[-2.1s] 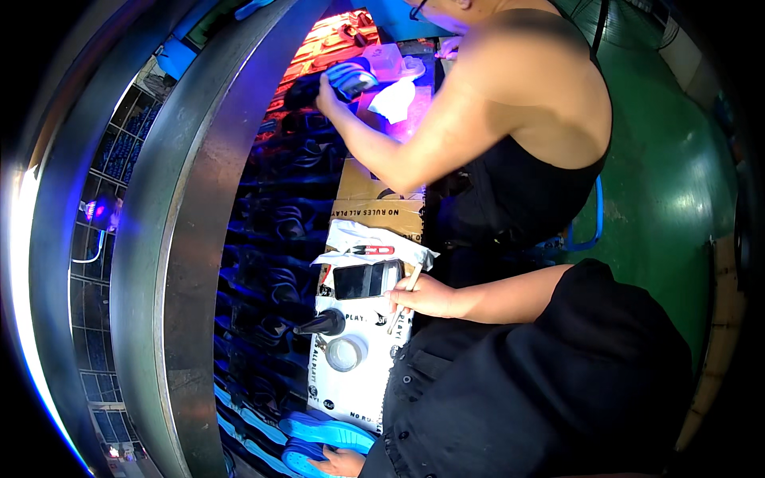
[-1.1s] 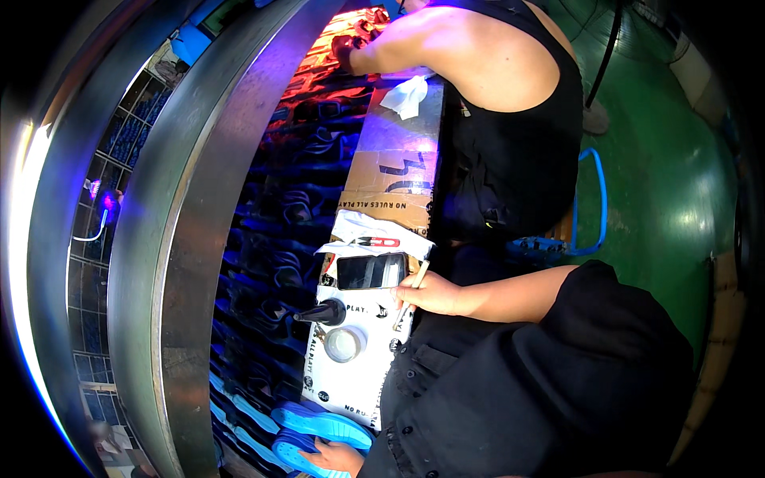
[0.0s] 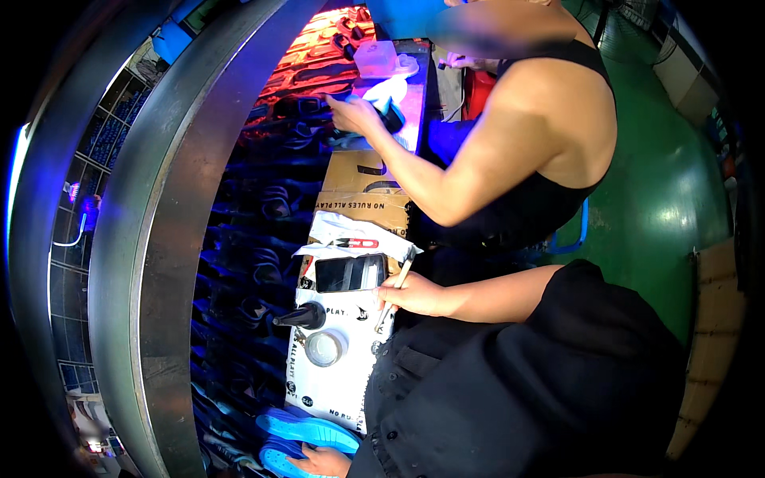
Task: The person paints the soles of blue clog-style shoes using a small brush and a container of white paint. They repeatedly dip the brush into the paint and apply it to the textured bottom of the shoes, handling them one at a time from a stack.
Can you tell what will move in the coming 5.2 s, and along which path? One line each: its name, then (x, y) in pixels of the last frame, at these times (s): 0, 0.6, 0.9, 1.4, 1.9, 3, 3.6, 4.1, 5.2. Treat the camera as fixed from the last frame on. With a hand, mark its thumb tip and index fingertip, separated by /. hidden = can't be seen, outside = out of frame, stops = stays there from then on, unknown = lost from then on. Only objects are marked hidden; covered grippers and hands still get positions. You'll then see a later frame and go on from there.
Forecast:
small wooden-handled brush: (396, 290) (398, 298) (364, 305) (321, 340) (321, 325) (328, 392) (336, 392) (331, 391) (401, 277)
small stack of blue soles: (293, 461) (293, 461) (291, 474) (286, 470) outside (239, 443) (238, 448) (236, 445) (229, 22)
left hand: (307, 449)/(304, 448) (310, 472)/outside (325, 473)/(310, 477) (341, 475)/(342, 463) (326, 473)/(324, 463) (306, 430)/(282, 430) (309, 431)/(285, 434) (308, 426)/(289, 433) (152, 109)/(165, 107)
right hand: (375, 291)/(380, 308) (375, 289)/(380, 303) (344, 299)/(354, 311) (310, 347)/(320, 343) (303, 328)/(316, 333) (311, 402)/(322, 395) (319, 403)/(329, 396) (315, 402)/(326, 394) (375, 284)/(384, 293)

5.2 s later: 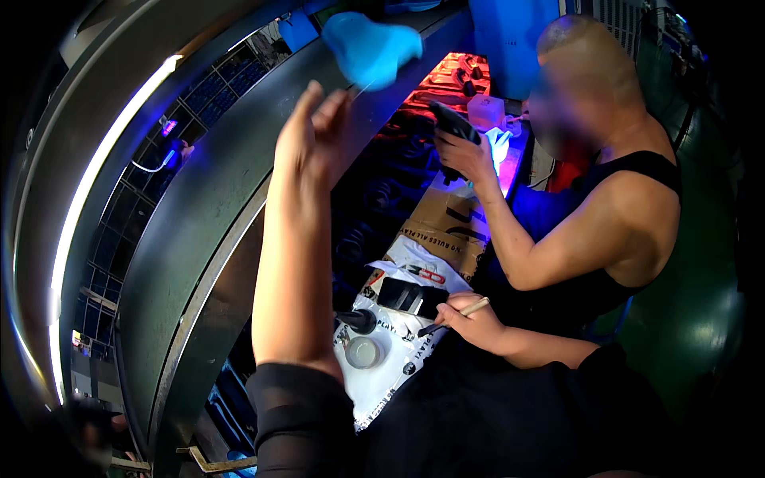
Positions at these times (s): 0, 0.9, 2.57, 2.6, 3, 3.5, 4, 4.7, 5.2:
small wooden-handled brush: (455, 315) (395, 341) (366, 343) (364, 346) (356, 397) (355, 399) (361, 396) (357, 398) (361, 391)
small stack of blue soles: (307, 420) (307, 420) (284, 419) (280, 417) (257, 400) (254, 399) (250, 405) (251, 418) (260, 435)
left hand: (298, 107)/(306, 109) (319, 451)/(303, 449) (324, 432)/(309, 421) (323, 430)/(306, 421) (325, 417)/(301, 410) (327, 419)/(304, 412) (329, 417)/(300, 411) (330, 413)/(316, 411) (331, 415)/(318, 414)
right hand: (433, 315)/(436, 325) (380, 342)/(384, 352) (352, 331)/(356, 345) (349, 337)/(354, 351) (337, 402)/(348, 402) (337, 404)/(351, 399) (342, 405)/(354, 400) (337, 403)/(350, 399) (341, 395)/(353, 393)

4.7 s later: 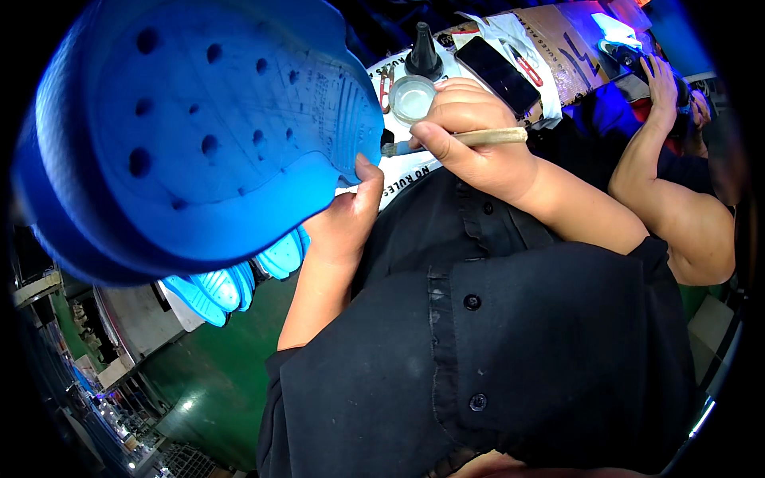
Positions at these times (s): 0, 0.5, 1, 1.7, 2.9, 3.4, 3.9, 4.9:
small wooden-handled brush: (455, 141) (470, 133) (546, 112) (563, 126) (515, 121) (526, 122) (523, 116) (477, 148)
small stack of blue soles: (215, 131) (218, 174) outside hidden hidden hidden hidden hidden
small stack of blue soles: (280, 256) (280, 256) (280, 256) (280, 256) (280, 256) (252, 218) (267, 209) (254, 95)
left hand: (362, 158)/(344, 145) (354, 165)/(338, 154) (346, 173)/(322, 65) outside (280, 242)/(270, 232) (258, 244)/(246, 243) (270, 243)/(271, 238) (356, 175)/(337, 155)
right hand: (419, 133)/(433, 140) (433, 124)/(443, 132) (538, 91)/(527, 111) (559, 106)/(542, 121) (505, 97)/(492, 116) (522, 96)/(511, 117) (519, 92)/(508, 113) (442, 136)/(449, 146)

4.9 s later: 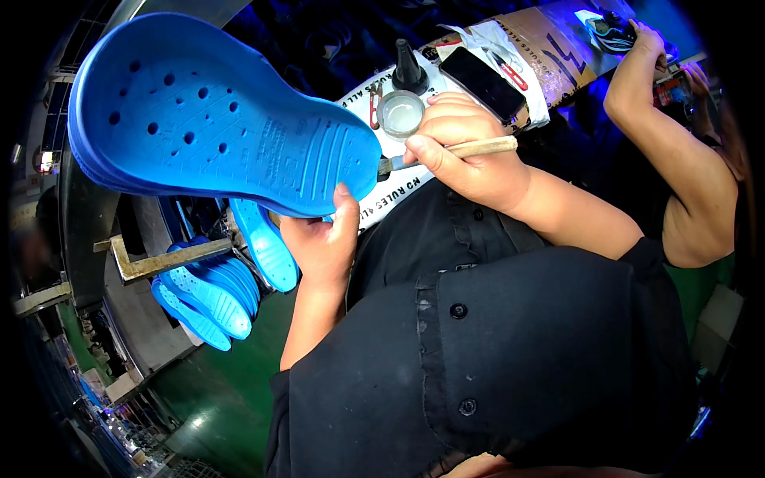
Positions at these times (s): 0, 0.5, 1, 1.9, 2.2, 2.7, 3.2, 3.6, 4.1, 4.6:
small wooden-handled brush: (449, 154) (453, 150) (451, 160) (457, 144) (463, 140) (531, 114) (561, 121) (531, 120) (464, 97) (435, 96)
small stack of blue soles: (233, 125) (233, 130) (226, 127) (222, 125) (215, 126) outside hidden hidden hidden hidden
left hand: (342, 189)/(324, 170) (343, 191)/(330, 181) (350, 190)/(339, 182) (345, 183)/(328, 170) (343, 179)/(330, 170) (334, 134)/(315, 82) unknown
right hand: (414, 146)/(424, 155) (417, 144)/(426, 153) (416, 159)/(427, 161) (425, 137)/(427, 150) (430, 128)/(433, 142) (519, 94)/(509, 114) (557, 102)/(545, 116) (522, 100)/(510, 119) (444, 84)/(442, 100) (416, 90)/(421, 101)

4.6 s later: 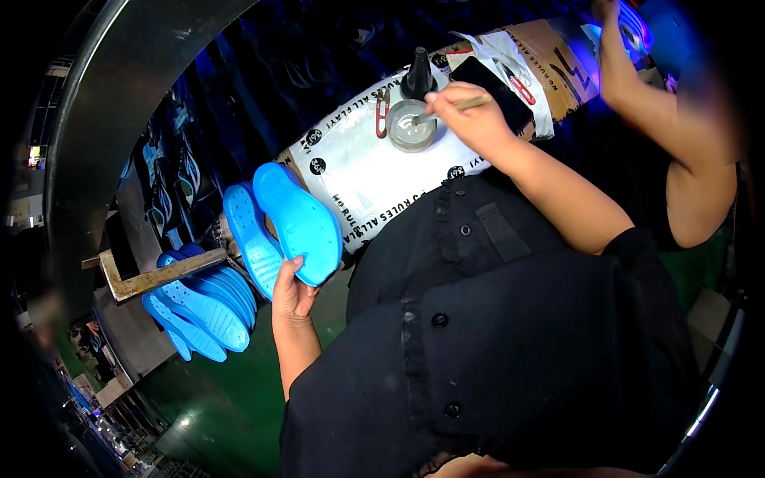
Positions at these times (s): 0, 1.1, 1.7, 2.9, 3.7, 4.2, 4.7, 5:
small wooden-handled brush: (449, 109) (456, 170) (444, 181) (498, 159) (574, 147) (528, 133) (512, 129) (510, 133)
small stack of blue soles: (298, 223) (208, 153) (207, 155) (177, 209) hidden hidden hidden hidden
small stack of blue soles: (252, 241) (252, 241) (252, 241) (252, 241) (252, 241) (252, 241) (234, 238) (241, 223)
left hand: (298, 259)/(304, 242) (336, 205)/(294, 185) (342, 208)/(305, 195) (325, 205)/(280, 187) unknown
right hand: (431, 102)/(435, 113) (416, 166)/(424, 174) (404, 180)/(419, 181) (468, 140)/(468, 156) (570, 126)/(555, 141) (525, 111)/(512, 133) (512, 103)/(500, 124) (504, 105)/(490, 130)

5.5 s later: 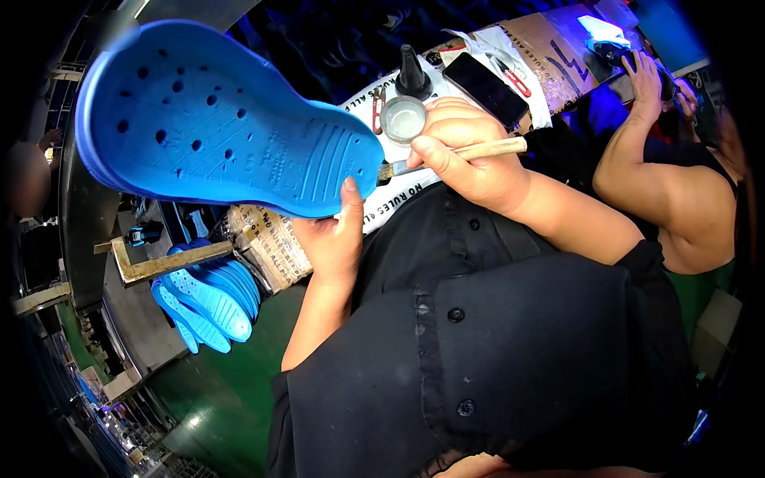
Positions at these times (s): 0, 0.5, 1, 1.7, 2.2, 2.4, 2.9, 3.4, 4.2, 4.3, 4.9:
small wooden-handled brush: (453, 157) (447, 160) (452, 162) (440, 175) (476, 146) (524, 129) (574, 129) (533, 107) (242, 252) (242, 254) (274, 255)
small stack of blue soles: (233, 129) (229, 128) (228, 129) (215, 149) (207, 146) hidden hidden hidden hidden hidden hidden
large double stack of blue soles: (221, 294) (221, 294) (221, 294) (221, 294) (221, 294) (221, 294) (221, 294) (221, 294) (222, 281) (221, 281) (277, 300)
left hand: (350, 182)/(336, 168) (351, 182)/(334, 167) (350, 178)/(332, 162) (354, 172)/(332, 154) (339, 172)/(316, 156) (303, 190)/(276, 163) unknown
right hand: (415, 148)/(423, 160) (411, 151)/(424, 160) (415, 155)/(428, 163) (406, 170)/(419, 169) (450, 128)/(450, 148) (501, 102)/(485, 127) (567, 106)/(552, 122) (545, 75)/(517, 105) (251, 276)/(250, 253) (250, 281)/(248, 254) (281, 282)/(274, 252)

